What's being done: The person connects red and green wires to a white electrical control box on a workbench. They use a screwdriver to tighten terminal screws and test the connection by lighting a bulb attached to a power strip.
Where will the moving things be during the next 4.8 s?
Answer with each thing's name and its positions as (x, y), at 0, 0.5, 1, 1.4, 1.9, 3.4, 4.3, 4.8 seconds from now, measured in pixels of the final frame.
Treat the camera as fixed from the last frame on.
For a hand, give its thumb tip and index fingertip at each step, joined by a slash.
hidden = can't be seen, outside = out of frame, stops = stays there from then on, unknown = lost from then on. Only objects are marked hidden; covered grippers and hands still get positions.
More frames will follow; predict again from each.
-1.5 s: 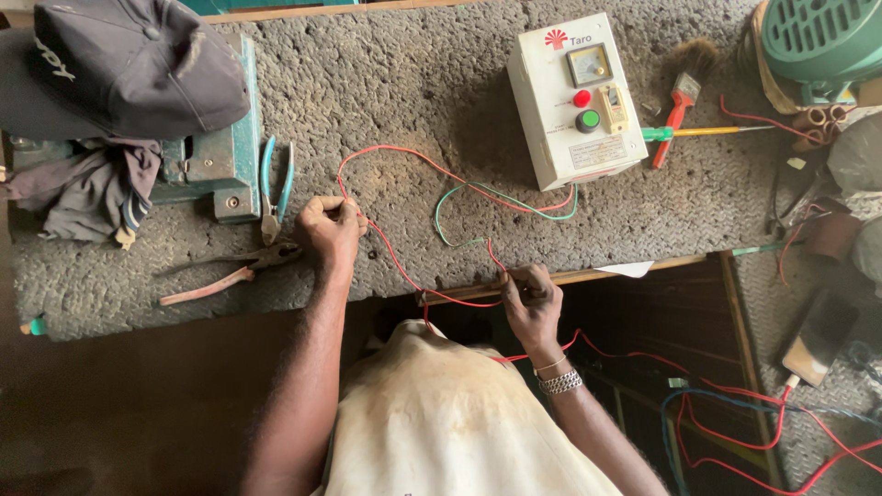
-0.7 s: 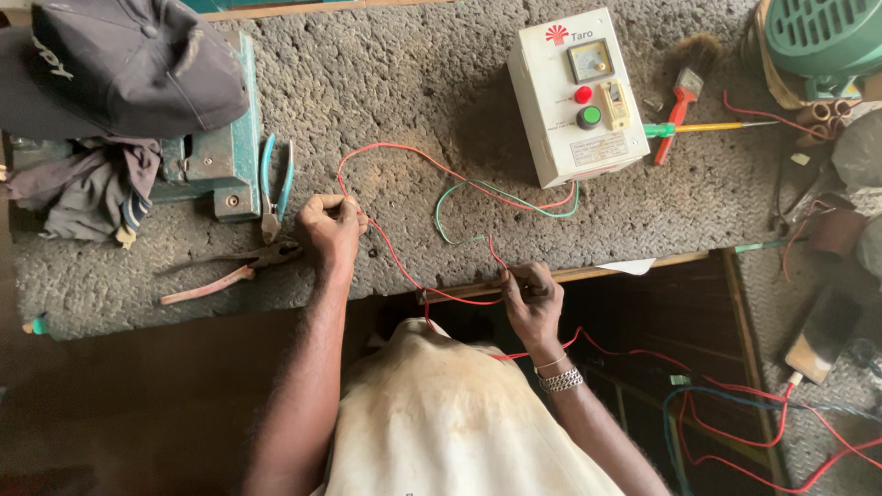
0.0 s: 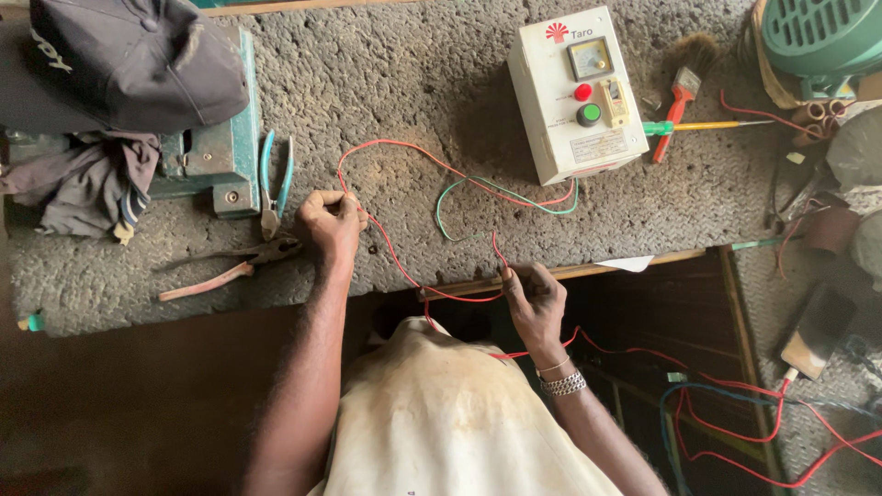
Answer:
right hand: (505, 271)/(507, 274) (498, 278)/(501, 280) (500, 280)/(498, 287) (500, 279)/(496, 286) (484, 269)/(487, 268) (464, 342)/(468, 308) (478, 314)/(479, 310) (474, 314)/(478, 307)

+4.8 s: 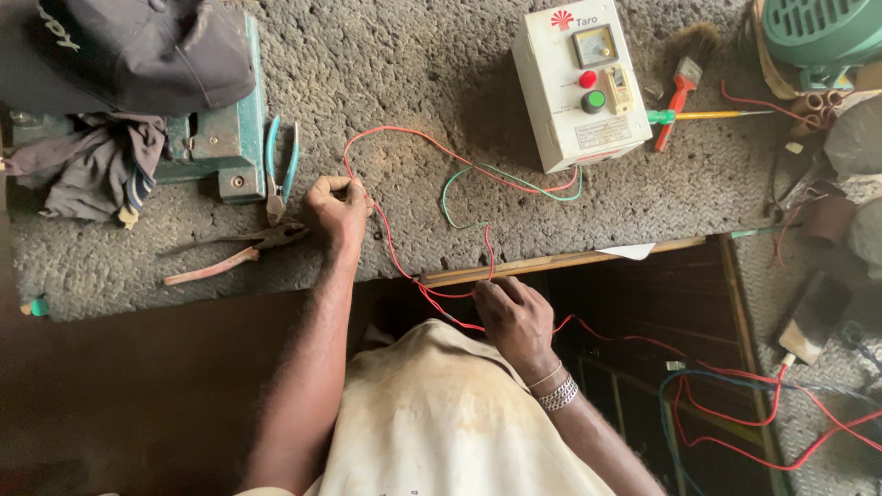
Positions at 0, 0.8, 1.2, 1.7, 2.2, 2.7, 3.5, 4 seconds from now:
right hand: (475, 295)/(481, 288) (478, 299)/(484, 283) (513, 319)/(540, 269) (660, 326)/(697, 275) (716, 338)/(747, 279) (732, 322)/(756, 258) (650, 154)/(660, 65) (627, 140)/(634, 53)

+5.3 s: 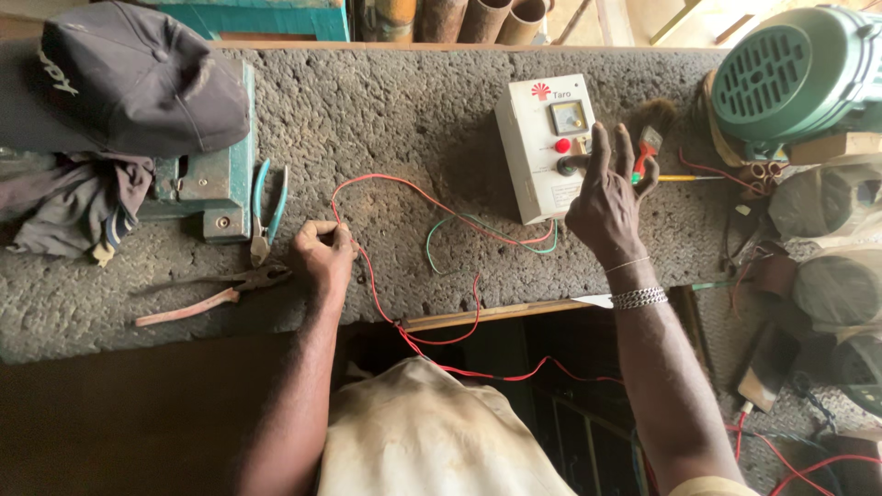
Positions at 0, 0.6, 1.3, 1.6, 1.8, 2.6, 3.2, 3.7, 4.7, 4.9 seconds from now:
right hand: (591, 191)/(599, 121) (591, 195)/(599, 123) (589, 197)/(593, 133) (592, 199)/(595, 130) (589, 196)/(590, 133) (596, 195)/(594, 132) (596, 188)/(597, 123) (624, 201)/(615, 152) (587, 201)/(567, 173) (588, 198)/(570, 170)

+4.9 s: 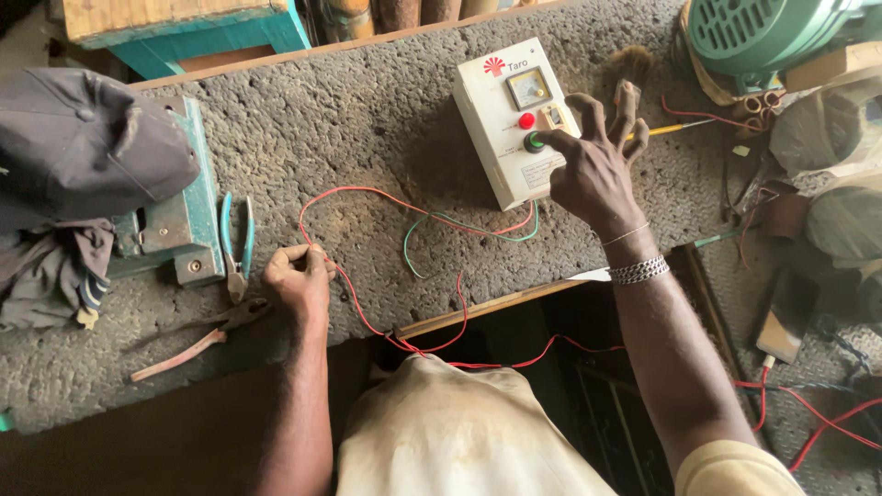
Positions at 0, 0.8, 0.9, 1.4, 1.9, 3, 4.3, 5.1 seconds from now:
long red twin test lead: (402, 343) (397, 338) (397, 339) (394, 336) (395, 334) (469, 329) (476, 322) (504, 320)
short red wire: (395, 200) (395, 196) (395, 196) (394, 198) (394, 196) (297, 241) stops
left hand: (317, 245)/(313, 248) (315, 244)/(309, 247) (314, 244)/(310, 247) (313, 245)/(309, 248) (314, 245)/(311, 250) (483, 301)/(483, 302) (519, 305)/(516, 303) (546, 308)/(539, 306)
right hand: (557, 170)/(533, 144) (462, 304)/(464, 318) (465, 304)/(466, 321) (485, 307)/(479, 314) (480, 306)/(476, 315) (490, 315)/(482, 312) outside outside

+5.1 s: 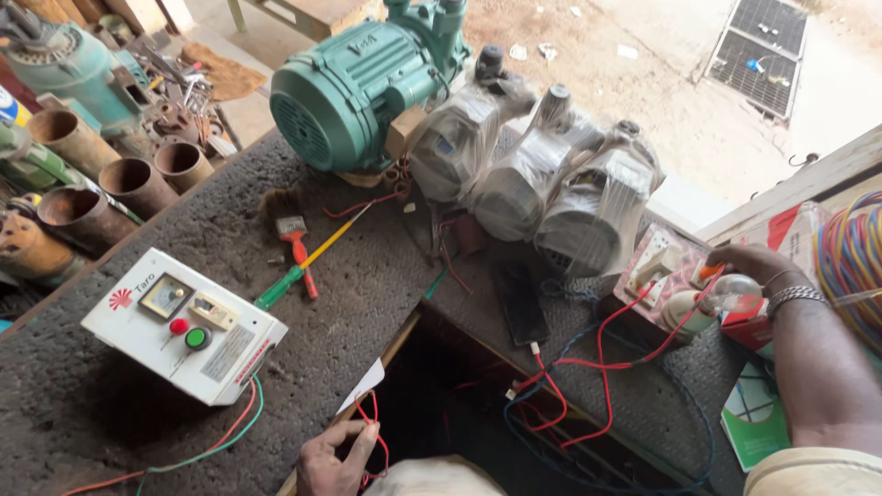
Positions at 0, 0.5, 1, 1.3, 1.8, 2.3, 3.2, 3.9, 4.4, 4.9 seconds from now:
white control box: (186, 328) (186, 328) (186, 328) (186, 328) (186, 328) (178, 371) (142, 384) stops
green and yellow screwdriver: (311, 258) (311, 258) (311, 258) (311, 258) (311, 258) (311, 258) (311, 258) (321, 257) (284, 354) (378, 348)
long red twin test lead: (375, 441) (383, 438) (399, 431) (408, 391) (592, 238) (440, 306) stops
short red wire: (207, 452) (207, 452) (207, 452) (207, 452) (207, 452) (207, 452) (207, 452) (207, 452) outside outside
short green wire: (207, 457) (207, 457) (207, 457) (207, 457) (207, 457) (207, 457) (207, 457) (207, 457) outside outside
left hand: (372, 428)/(370, 426) (379, 418)/(377, 422) (399, 415)/(398, 414) (411, 351)/(409, 355) (529, 151)/(519, 149) (288, 400)/(197, 387) (149, 459)/(135, 446) (181, 486)/(165, 495) (256, 440)/(245, 444) (262, 436)/(263, 439)
right hand: (707, 254)/(709, 265) (696, 290)/(684, 261) (724, 268)/(721, 278) (732, 257)/(727, 267) unknown

